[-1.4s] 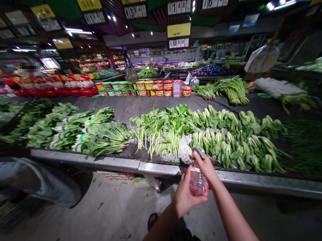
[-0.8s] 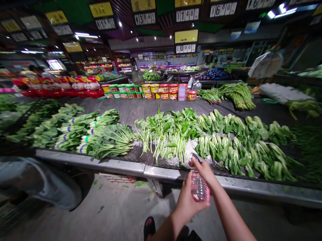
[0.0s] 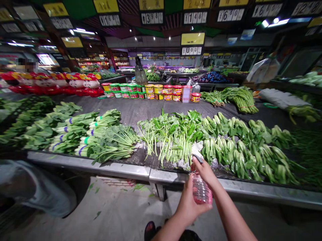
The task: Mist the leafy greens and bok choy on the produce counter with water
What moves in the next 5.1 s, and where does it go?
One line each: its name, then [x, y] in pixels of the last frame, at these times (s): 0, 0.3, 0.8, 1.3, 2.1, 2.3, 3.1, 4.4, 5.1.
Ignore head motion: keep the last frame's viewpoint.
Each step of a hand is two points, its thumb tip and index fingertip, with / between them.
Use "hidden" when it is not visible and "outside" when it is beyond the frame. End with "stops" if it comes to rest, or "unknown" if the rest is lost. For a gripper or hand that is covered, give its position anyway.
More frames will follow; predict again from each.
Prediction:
clear pink spray bottle: [201, 186] [196, 176] [194, 160] [190, 156] [183, 160] [182, 159] [185, 164] [191, 177] [190, 184]
left hand: [211, 210]/[192, 173] [205, 197]/[189, 164] [201, 177]/[189, 148] [197, 174]/[185, 146] [189, 177]/[177, 149] [189, 178]/[177, 149] [191, 183]/[179, 153] [199, 201]/[184, 164] [199, 206]/[183, 171]
right hand: [193, 157]/[191, 165] [191, 149]/[189, 153] [190, 133]/[189, 140] [187, 131]/[184, 135] [179, 135]/[179, 132] [179, 135]/[178, 132] [181, 139]/[179, 140] [187, 151]/[185, 154] [185, 156]/[183, 162]

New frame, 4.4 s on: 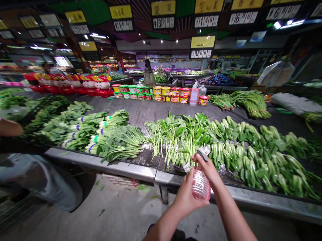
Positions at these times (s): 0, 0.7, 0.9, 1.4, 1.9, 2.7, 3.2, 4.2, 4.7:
clear pink spray bottle: [201, 182] [199, 189] [197, 188] [194, 189] [194, 185] [192, 174] [188, 161] [174, 159] [174, 158]
left hand: [209, 207]/[193, 168] [209, 212]/[191, 174] [206, 210]/[188, 174] [203, 211]/[185, 176] [203, 208]/[186, 172] [200, 195]/[186, 162] [194, 179]/[182, 150] [180, 177]/[170, 147] [179, 176]/[170, 147]
right hand: [197, 155]/[194, 157] [194, 159]/[191, 165] [191, 159]/[188, 165] [187, 159]/[184, 165] [188, 157]/[185, 159] [188, 148]/[185, 149] [184, 137]/[183, 143] [173, 136]/[173, 133] [172, 135]/[171, 135]

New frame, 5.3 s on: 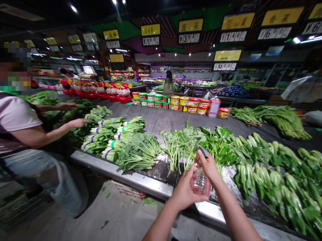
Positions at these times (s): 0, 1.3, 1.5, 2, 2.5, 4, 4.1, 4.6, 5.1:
clear pink spray bottle: [200, 179] [182, 186] [181, 187] [180, 191] [182, 195] [219, 234] [223, 237] [230, 236] [228, 206]
left hand: [209, 203]/[194, 163] [188, 215]/[178, 171] [186, 214]/[177, 172] [186, 216]/[174, 176] [190, 222]/[177, 179] outside/[206, 210] outside/[210, 212] outside/[218, 211] [244, 240]/[215, 187]
right hand: [198, 151]/[194, 152] [182, 158]/[182, 153] [181, 159]/[180, 156] [176, 162]/[176, 159] [180, 164]/[180, 159] [208, 189]/[206, 200] [211, 191]/[209, 201] [220, 190]/[218, 202] [221, 173]/[215, 166]

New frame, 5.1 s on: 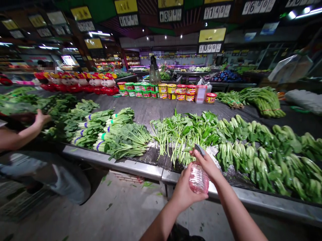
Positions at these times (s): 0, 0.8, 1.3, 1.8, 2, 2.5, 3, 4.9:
clear pink spray bottle: [199, 177] [194, 161] [196, 156] [201, 160] [206, 162] [214, 168] [222, 170] [247, 178]
left hand: [208, 199]/[191, 164] [202, 179]/[186, 149] [204, 174]/[189, 144] [209, 179]/[194, 148] [214, 181]/[198, 148] [222, 190]/[205, 154] [231, 193]/[214, 155] [260, 208]/[238, 160]
right hand: [195, 151]/[192, 147] [188, 135]/[186, 138] [192, 131]/[189, 135] [197, 135]/[195, 135] [204, 134]/[200, 137] [211, 141]/[207, 143] [223, 141]/[217, 138] [250, 149]/[242, 150]

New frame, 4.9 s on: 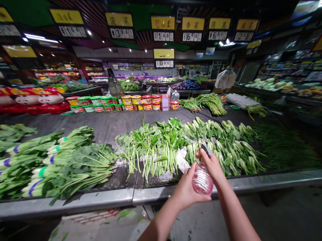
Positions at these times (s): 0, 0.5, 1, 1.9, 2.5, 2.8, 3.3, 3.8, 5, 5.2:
clear pink spray bottle: [202, 178] [201, 186] [204, 193] [203, 208] [190, 219] [183, 218] [184, 214] [192, 229] [209, 215] [221, 206]
left hand: [213, 203]/[195, 163] [213, 211]/[192, 171] [219, 219]/[195, 178] [220, 234]/[190, 192] outside/[177, 205] outside/[173, 202] [195, 240]/[177, 199] outside/[186, 209] outside/[203, 202] [236, 232]/[214, 193]
right hand: [201, 150]/[197, 152] [196, 157]/[192, 155] [196, 163]/[192, 165] [191, 176]/[186, 177] [176, 185]/[176, 195] [173, 185]/[170, 182] [180, 190]/[178, 176] [184, 196]/[183, 196] [199, 190]/[196, 183] [213, 181]/[207, 171]

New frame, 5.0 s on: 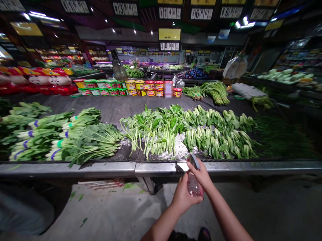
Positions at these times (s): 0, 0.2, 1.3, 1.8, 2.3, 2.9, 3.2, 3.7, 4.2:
clear pink spray bottle: [195, 182] [205, 176] [217, 166] [219, 157] [221, 157] [225, 169] [227, 175] [234, 183] [237, 177]
left hand: [202, 201]/[191, 173] [215, 194]/[202, 167] [226, 184]/[211, 157] [228, 172]/[210, 147] [231, 174]/[213, 147] [235, 188]/[217, 158] [238, 195]/[220, 163] [245, 206]/[224, 171] [252, 196]/[230, 167]
right hand: [189, 162]/[188, 158] [201, 156]/[198, 150] [213, 145]/[209, 146] [216, 135]/[211, 138] [219, 136]/[213, 137] [222, 145]/[216, 147] [224, 151]/[218, 151] [228, 157]/[224, 162] [230, 154]/[223, 150]

